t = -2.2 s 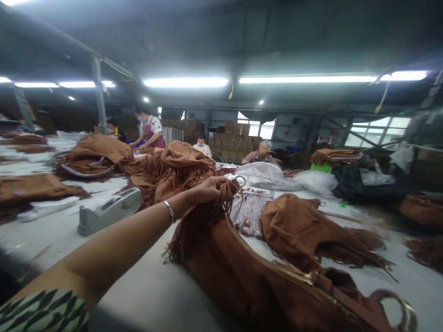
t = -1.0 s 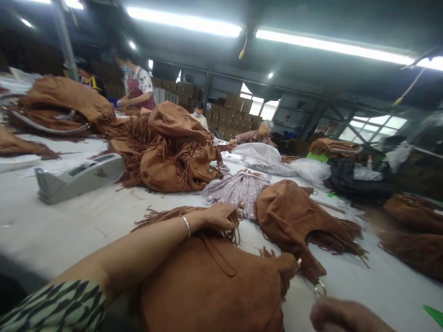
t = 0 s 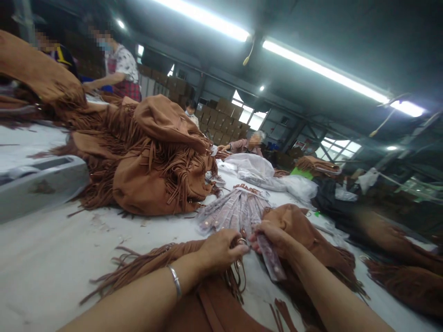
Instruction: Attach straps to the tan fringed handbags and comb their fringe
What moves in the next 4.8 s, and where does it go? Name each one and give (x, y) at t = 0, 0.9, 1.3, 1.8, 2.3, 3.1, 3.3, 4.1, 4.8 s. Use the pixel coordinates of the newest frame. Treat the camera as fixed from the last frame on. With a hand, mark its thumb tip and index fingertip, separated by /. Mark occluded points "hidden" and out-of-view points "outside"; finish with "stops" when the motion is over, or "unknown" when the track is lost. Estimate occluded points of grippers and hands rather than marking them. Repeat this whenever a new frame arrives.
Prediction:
tan fringed suede handbag: (204, 304) outside outside outside outside outside outside outside outside
plastic-wrapped tan strap: (270, 256) (284, 303) outside outside outside outside outside outside outside
left hand: (246, 248)/(240, 246) (264, 242)/(269, 246) (275, 266)/(273, 273) (264, 270)/(257, 258) (231, 228)/(230, 222) (241, 223)/(231, 221) (234, 231)/(226, 227) (238, 268)/(236, 260) (236, 273)/(243, 259)

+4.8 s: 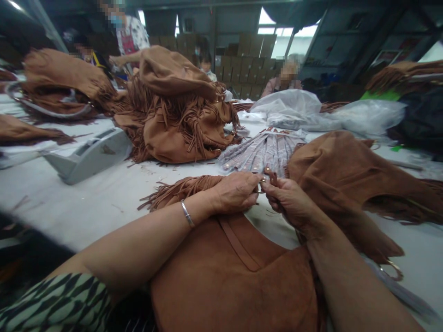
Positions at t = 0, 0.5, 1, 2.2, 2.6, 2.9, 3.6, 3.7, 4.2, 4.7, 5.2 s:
plastic-wrapped tan strap: (377, 274) (389, 286) hidden (362, 270) (350, 266) (350, 271) (343, 272) (342, 270) stops
left hand: (255, 193)/(263, 184) (259, 201)/(257, 193) (256, 190)/(253, 186) (255, 192)/(252, 186) (255, 192)/(251, 185) (254, 192)/(249, 187) (253, 193)/(248, 187) (254, 193)/(249, 186) (251, 191)/(253, 181) stops
right hand: (261, 183)/(266, 190) (261, 191)/(271, 197) (270, 191)/(269, 199) (260, 200)/(265, 208) (258, 198)/(262, 205) (258, 201)/(262, 208) (257, 201)/(258, 206) (257, 201)/(258, 206) (258, 200)/(260, 203) (257, 200)/(260, 204) (256, 202)/(258, 207)

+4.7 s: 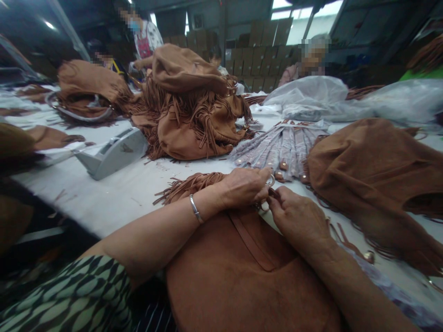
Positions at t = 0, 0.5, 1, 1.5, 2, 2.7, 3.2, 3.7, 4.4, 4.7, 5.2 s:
tan fringed suede handbag: (246, 273) (246, 274) (245, 275) (246, 274) (248, 277) (250, 282) (249, 274) (249, 276) (248, 279) (248, 281) (247, 276)
plastic-wrapped tan strap: (374, 277) (374, 277) (372, 278) (374, 278) hidden hidden hidden (397, 295) outside (439, 299) outside
left hand: (267, 185)/(266, 179) (266, 185)/(266, 176) (263, 189)/(264, 181) (264, 189)/(266, 183) (270, 199)/(270, 194) (269, 204)/(266, 201) (272, 192)/(269, 187) (268, 195)/(269, 192) (270, 203)/(266, 198) (267, 212)/(268, 208) (272, 211)/(270, 192)
right hand: (272, 197)/(275, 201) (271, 198)/(273, 204) (272, 197)/(274, 202) (272, 196)/(275, 204) (275, 198)/(279, 209) (276, 206)/(284, 216) (279, 187)/(279, 196) (281, 186)/(281, 198) (283, 194)/(290, 208) (285, 199)/(290, 212) (295, 189)/(296, 202)

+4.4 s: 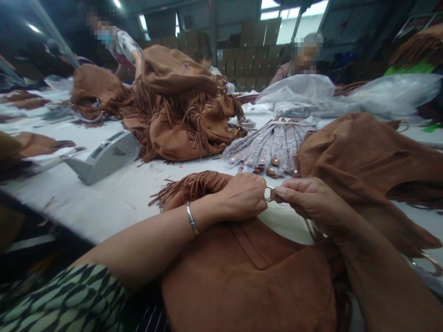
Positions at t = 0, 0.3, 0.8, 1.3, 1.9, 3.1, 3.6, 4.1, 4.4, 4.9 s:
tan fringed suede handbag: (244, 274) (243, 276) (243, 271) (229, 252) (238, 263) (256, 278) (256, 278) (256, 278) (244, 277) (248, 285)
plastic-wrapped tan strap: (419, 277) (412, 276) outside (319, 179) (359, 232) (339, 196) (320, 186) (315, 172) (350, 208) (367, 216)
left hand: (261, 198)/(259, 194) (260, 207)/(260, 204) (264, 205)/(262, 187) (275, 152)/(254, 151) (308, 168)/(292, 172) (343, 229)/(346, 227) unknown
right hand: (271, 188)/(280, 201) (275, 193)/(280, 205) (284, 183)/(286, 195) (307, 197)/(306, 177) (342, 174)/(350, 180) (324, 184)/(331, 183) (311, 208)/(306, 210) (339, 197)/(339, 195) (414, 169)/(415, 178) (416, 174)/(395, 191)

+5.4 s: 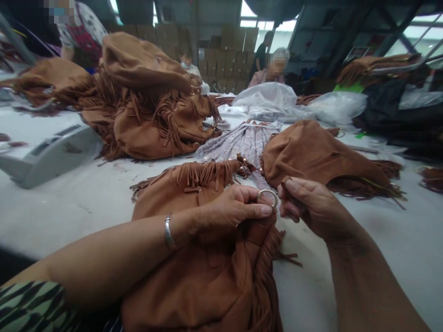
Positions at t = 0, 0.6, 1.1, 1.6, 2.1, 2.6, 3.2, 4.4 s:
tan fringed suede handbag: (204, 258) (201, 261) (201, 265) (205, 266) (202, 270) (206, 265) (201, 266) (202, 271)
plastic-wrapped tan strap: (269, 194) (263, 190) (264, 192) (265, 195) (265, 196) (260, 188) (265, 193) (267, 196)
left hand: (279, 212)/(275, 212) (284, 202)/(274, 219) (278, 204)/(274, 222) (274, 206)/(272, 224) (271, 206)/(267, 221) (267, 192)/(277, 211) (272, 207)/(282, 220) (277, 220)/(278, 238)
right hand: (287, 180)/(281, 197) (279, 184)/(286, 207) (280, 188)/(291, 209) (280, 192)/(293, 214) (274, 193)/(286, 213) (274, 205)/(281, 210) (275, 213)/(281, 216) (286, 216)/(278, 212)

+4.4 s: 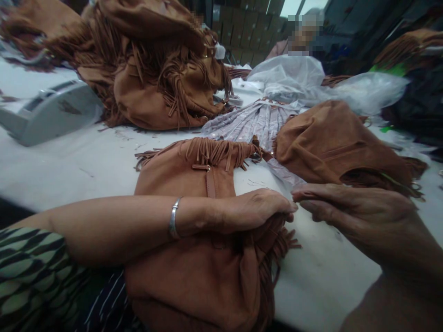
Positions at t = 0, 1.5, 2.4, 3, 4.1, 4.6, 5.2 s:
tan fringed suede handbag: (204, 244) (205, 247) (192, 258) (184, 257) (187, 255) (189, 254) (185, 256)
plastic-wrapped tan strap: (285, 178) hidden (320, 183) (310, 184) (314, 184) (311, 191) (319, 204)
left hand: (293, 204)/(291, 223) (308, 212)/(290, 227) (306, 227)/(302, 257) (301, 230)/(305, 249) (308, 237)/(309, 258) (313, 222)/(304, 249) (336, 251)/(300, 258)

